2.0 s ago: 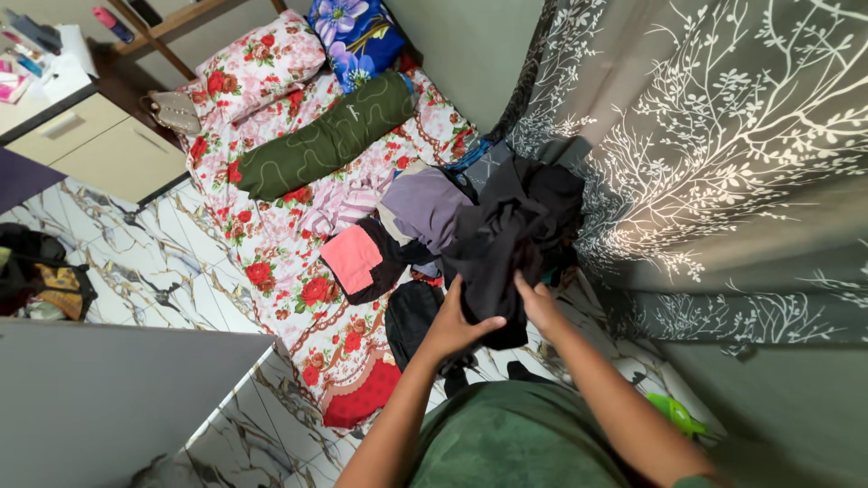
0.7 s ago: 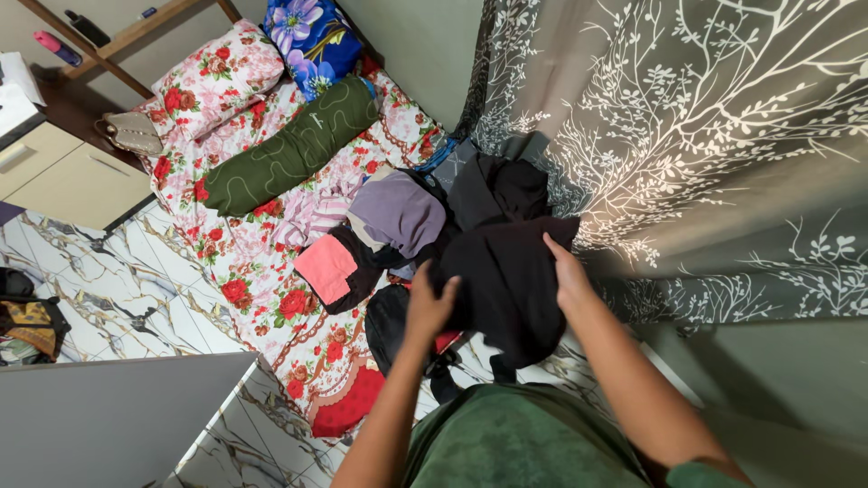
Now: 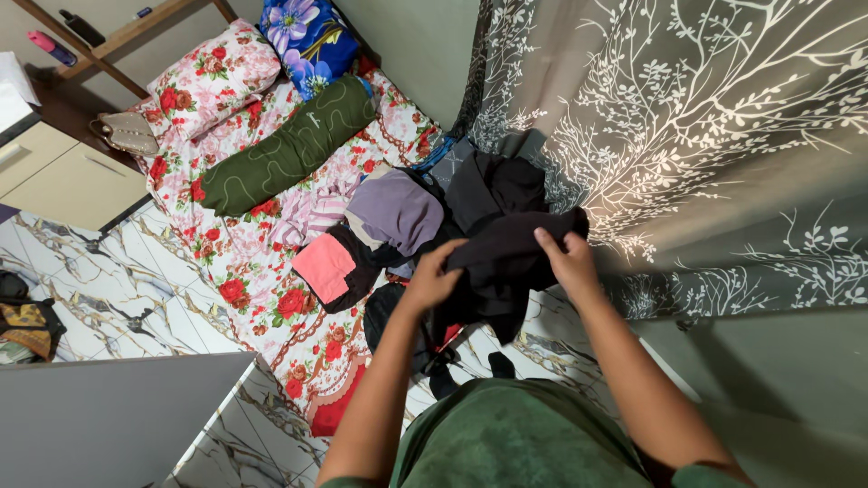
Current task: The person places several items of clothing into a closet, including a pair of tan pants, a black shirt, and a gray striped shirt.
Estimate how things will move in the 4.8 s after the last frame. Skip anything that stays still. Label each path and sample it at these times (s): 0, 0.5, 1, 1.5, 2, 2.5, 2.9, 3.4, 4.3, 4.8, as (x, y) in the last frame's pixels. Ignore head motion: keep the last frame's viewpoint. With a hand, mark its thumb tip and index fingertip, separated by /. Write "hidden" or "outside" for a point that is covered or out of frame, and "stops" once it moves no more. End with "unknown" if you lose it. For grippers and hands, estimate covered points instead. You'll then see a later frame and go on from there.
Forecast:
black garment: (499, 268) (482, 288) (494, 259) (468, 268) (506, 249) (476, 262) (453, 261) (435, 241) (485, 214) (435, 255)
left hand: (458, 271)/(466, 243) (449, 265)/(471, 241) (492, 282)/(467, 216) (411, 240)/(416, 217) (496, 266)/(461, 230) (433, 263)/(427, 247) (392, 289)/(363, 277) (316, 320)/(314, 304) (456, 241)/(451, 223) (362, 247)/(369, 222)
right hand: (541, 233)/(542, 234) (518, 276)/(501, 250) (523, 230)/(509, 208) (551, 244)/(540, 234) (473, 183)/(465, 184) (481, 204)/(466, 193) (496, 170)/(474, 160) (498, 144)/(480, 134) (488, 110)/(471, 113) (498, 284)/(484, 275)

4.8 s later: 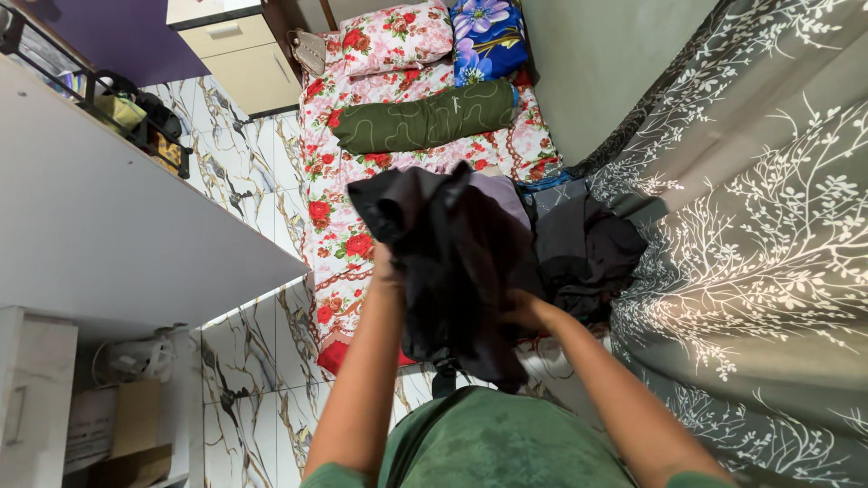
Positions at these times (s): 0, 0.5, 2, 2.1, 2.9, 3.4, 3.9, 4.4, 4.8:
black garment: (452, 264) (482, 275) (413, 295) (417, 300) (376, 336) (303, 334) (323, 323) (303, 347) (294, 347)
left hand: (392, 223)/(409, 206) (404, 259)/(407, 258) (348, 260)/(349, 257) (332, 280)/(320, 286) (255, 300)/(263, 290) (226, 349)/(218, 334) (235, 370)/(233, 359) (299, 309)/(300, 311) (288, 311)/(292, 311)
right hand: (497, 322)/(489, 307) (543, 201)/(514, 220) (474, 240)/(469, 236) (462, 226)/(457, 220) (437, 293)/(422, 285) (387, 256)/(381, 249) (349, 264)/(346, 257) (289, 298)/(291, 295) (270, 310)/(268, 300)

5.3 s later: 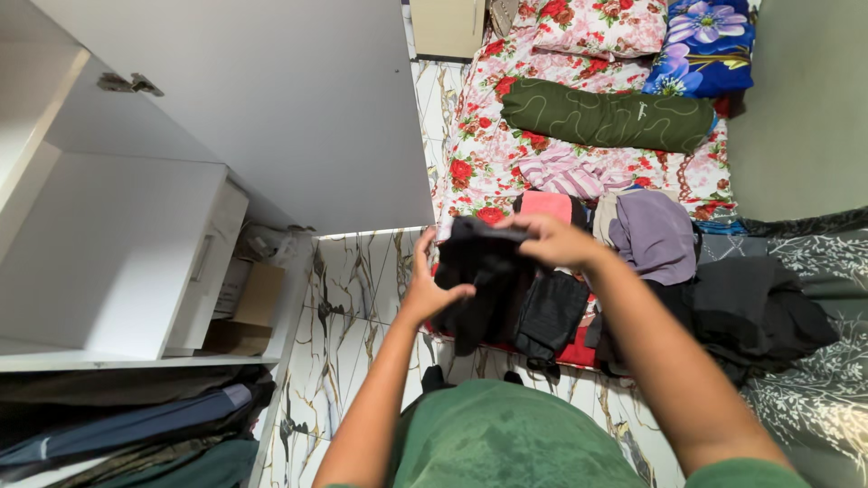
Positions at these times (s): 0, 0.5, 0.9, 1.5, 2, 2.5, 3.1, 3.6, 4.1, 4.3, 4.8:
black garment: (481, 275) (521, 255) (519, 315) (495, 304) (521, 274) (503, 256) (505, 301) (500, 279) (500, 257) (473, 253) (434, 288)
left hand: (468, 283)/(427, 236) (480, 347)/(495, 309) (495, 302)/(519, 288) (479, 230)/(479, 235) (436, 249)/(426, 241) (470, 258)/(487, 255) (494, 267)/(508, 250) (434, 251)/(457, 264) (434, 305)/(439, 279) (439, 281)/(439, 264) (415, 296)/(408, 283)
right hand: (520, 253)/(492, 232) (586, 146)/(570, 112) (516, 224)/(494, 223) (536, 269)/(513, 274) (570, 244)/(545, 245) (545, 256)/(517, 257) (531, 277)/(522, 261) (536, 265)/(529, 253) (548, 232)/(531, 232) (514, 238)/(492, 235) (472, 265)/(461, 262)

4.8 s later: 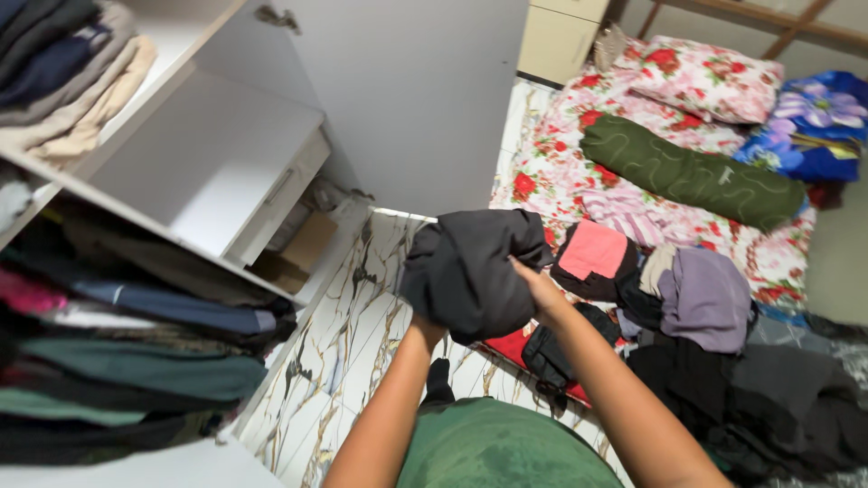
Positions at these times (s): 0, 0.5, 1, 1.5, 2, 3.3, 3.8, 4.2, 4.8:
black garment: (472, 274) (452, 320) (431, 331) (435, 305) (495, 285) (465, 304) (459, 322) (477, 313) (452, 291)
left hand: (452, 274)/(448, 264) (420, 310)/(399, 288) (414, 293)/(396, 279) (352, 276)/(356, 286) (476, 322)/(465, 297) (441, 257)/(456, 258) (472, 320)/(457, 274) (430, 296)/(434, 291) (354, 255)/(369, 238)
right hand: (515, 262)/(505, 258) (477, 293)/(490, 309) (464, 304)/(452, 276) (508, 288)/(484, 261) (519, 214)/(514, 200) (485, 352)/(494, 285) (497, 268)/(486, 261) (511, 262)/(516, 246) (569, 248)/(567, 230)

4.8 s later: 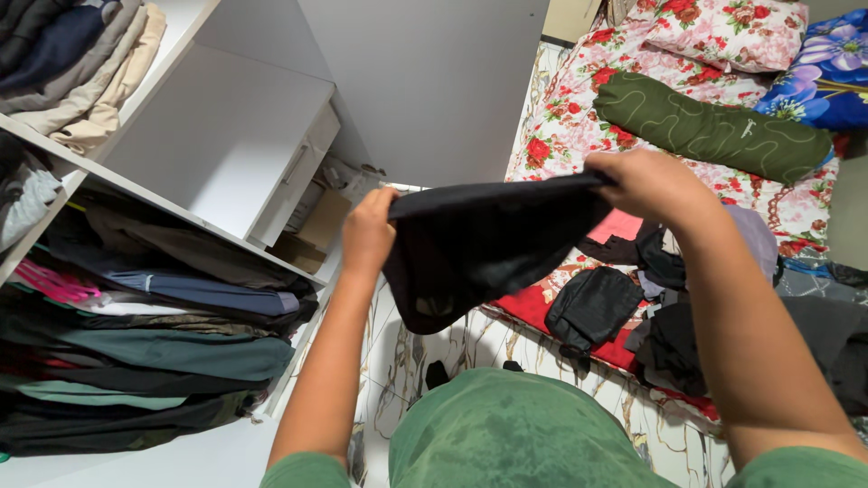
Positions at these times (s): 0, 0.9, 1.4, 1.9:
black garment: (481, 244) (483, 256) (477, 262) (477, 260)
left hand: (381, 213)/(395, 194) (398, 229)/(391, 235) (407, 237)/(400, 244) (401, 229)/(400, 239)
right hand: (599, 195)/(596, 177) (584, 204)/(590, 206) (573, 212)/(581, 208) (562, 227)/(568, 217)

